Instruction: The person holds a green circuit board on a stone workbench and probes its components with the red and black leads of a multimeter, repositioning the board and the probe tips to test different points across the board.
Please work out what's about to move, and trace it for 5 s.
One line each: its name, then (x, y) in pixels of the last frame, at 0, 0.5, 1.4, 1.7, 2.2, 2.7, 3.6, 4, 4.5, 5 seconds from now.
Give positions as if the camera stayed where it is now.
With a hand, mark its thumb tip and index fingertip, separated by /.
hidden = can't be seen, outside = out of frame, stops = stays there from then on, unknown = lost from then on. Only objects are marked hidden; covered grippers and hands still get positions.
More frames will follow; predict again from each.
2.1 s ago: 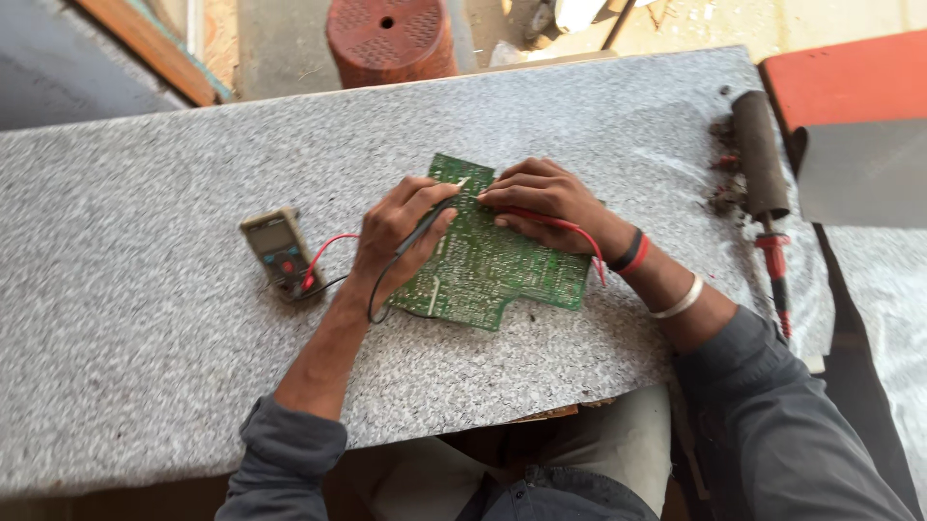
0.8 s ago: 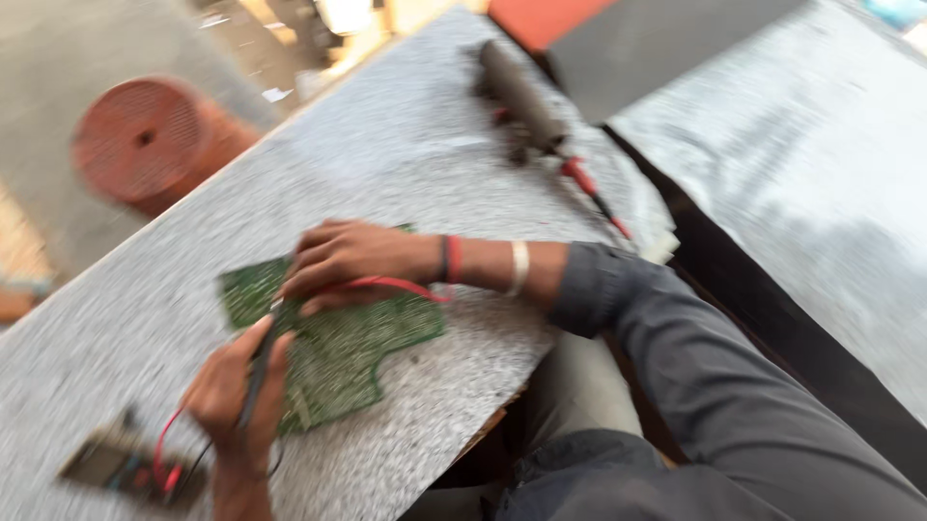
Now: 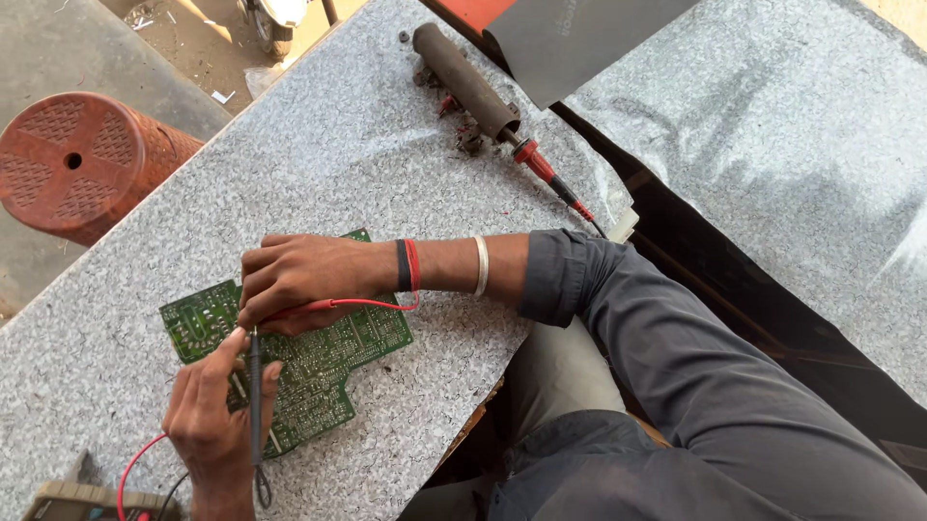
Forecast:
black multimeter probe: (255, 394) (209, 406) (242, 381) (248, 372) (257, 363) (269, 352) stops
red multimeter probe: (297, 310) (294, 310) (304, 290) (310, 284) (315, 278) (325, 268) (332, 259) (331, 260) (334, 269) (333, 276)
left hand: (275, 361)/(234, 335) (235, 357)/(229, 341) (256, 341)/(255, 321) (259, 336)/(257, 316) (266, 332)/(264, 310) (279, 321)/(273, 302) (284, 313)/(278, 297) (286, 315)/(279, 298) (285, 315)/(268, 290) (281, 319)/(262, 292)
right hand: (269, 340)/(244, 329) (275, 338)/(246, 326) (281, 317)/(253, 307) (284, 310)/(261, 300) (290, 302)/(268, 293) (300, 295)/(273, 286) (305, 287)/(280, 280) (304, 288)/(280, 278) (304, 296)/(277, 286) (303, 302)/(274, 293)

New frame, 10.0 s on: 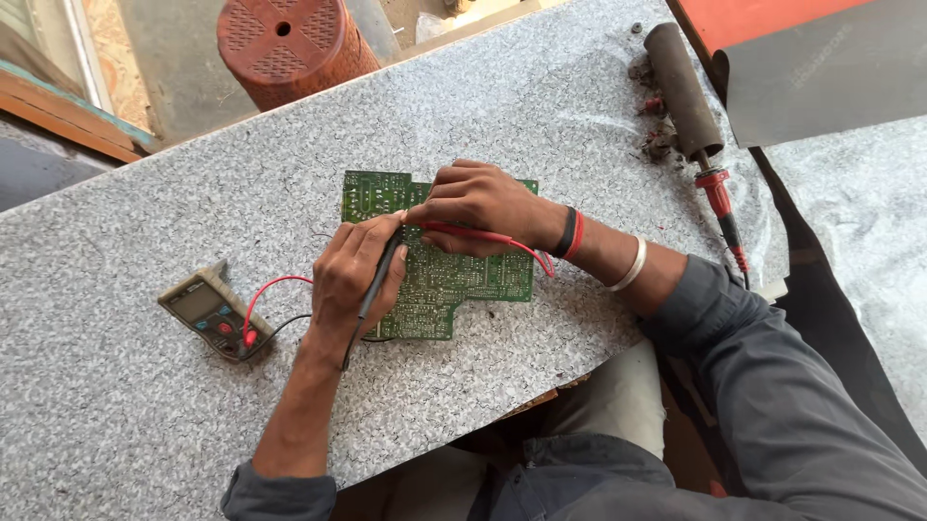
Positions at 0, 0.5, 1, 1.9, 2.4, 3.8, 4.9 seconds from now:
black multimeter probe: (381, 271) (365, 273) (367, 239) (379, 249) (372, 253) (381, 252) (384, 256)
red multimeter probe: (461, 232) (462, 221) (521, 149) (529, 163) (518, 165) (492, 180) (486, 187)
left hand: (401, 246)/(395, 216) (390, 244)/(378, 233) (406, 225)/(386, 223) (418, 234)/(401, 228) stops
right hand: (424, 241)/(408, 220) (418, 234)/(399, 218) (475, 175)/(470, 180) (484, 175)/(485, 180) (478, 173)/(480, 181) (452, 186)/(452, 173) (449, 198)/(438, 187)

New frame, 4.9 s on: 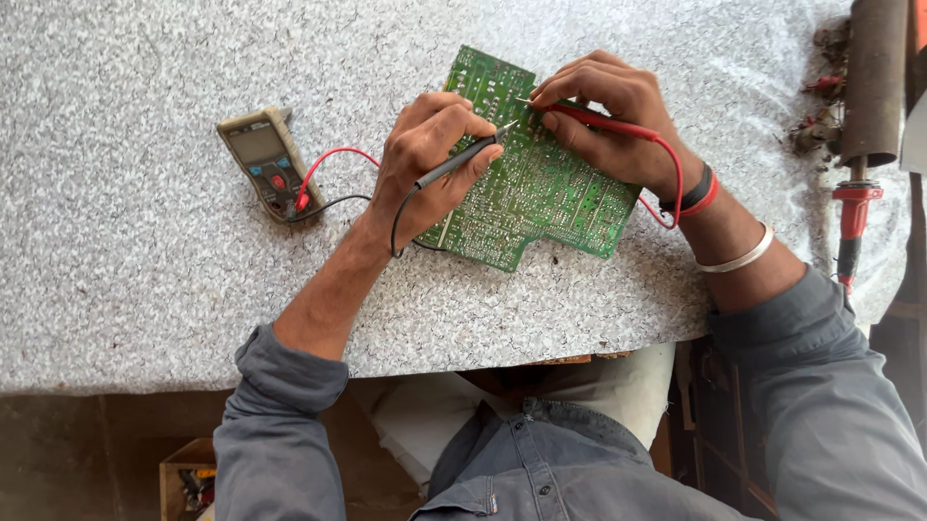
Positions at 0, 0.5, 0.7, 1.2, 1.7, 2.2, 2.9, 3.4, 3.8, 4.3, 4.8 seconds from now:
black multimeter probe: (458, 159) (455, 160) (455, 157) (458, 151) (457, 154) (459, 155) (461, 158) (476, 170) stops
red multimeter probe: (594, 119) (591, 120) (585, 119) (585, 117) (585, 118) (585, 118) (580, 119) (576, 121) (570, 134) (560, 136) (558, 137)
left hand: (504, 152)/(488, 137) (501, 153)/(486, 135) (501, 150)/(486, 129) (501, 147)/(487, 124) (500, 149)/(488, 127) (500, 148)/(492, 128) (498, 148)/(489, 129) (506, 166)/(517, 143) stops
right hand: (548, 119)/(542, 102) (540, 121)/(536, 104) (539, 120)/(535, 104) (540, 118)/(536, 100) (536, 122)/(533, 101) (538, 123)/(535, 103) (535, 120)/(533, 88) (536, 138)/(527, 79) (528, 139)/(517, 102) stops

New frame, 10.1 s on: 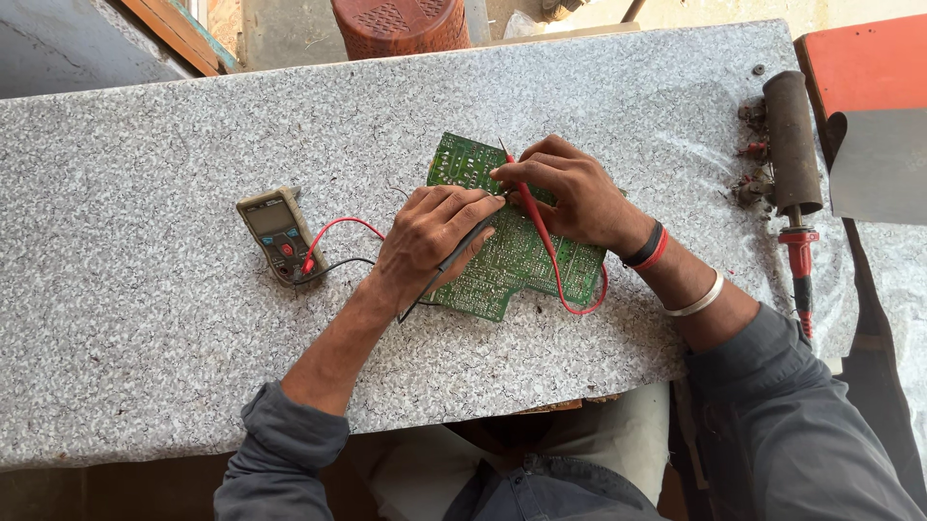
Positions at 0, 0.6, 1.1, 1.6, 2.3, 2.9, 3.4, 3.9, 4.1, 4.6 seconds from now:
black multimeter probe: (466, 240) (466, 237) (460, 241) (462, 243) (458, 239) (459, 240) (454, 247) stops
red multimeter probe: (529, 201) (528, 208) (523, 217) (521, 226) (555, 202) (547, 207) stops
right hand: (509, 206)/(495, 174) (509, 206)/(495, 181) (510, 214)/(492, 197) (507, 221)/(496, 202) (512, 202)/(500, 186) (517, 210)/(504, 199) (506, 210)/(503, 195) (510, 210)/(507, 198) stops

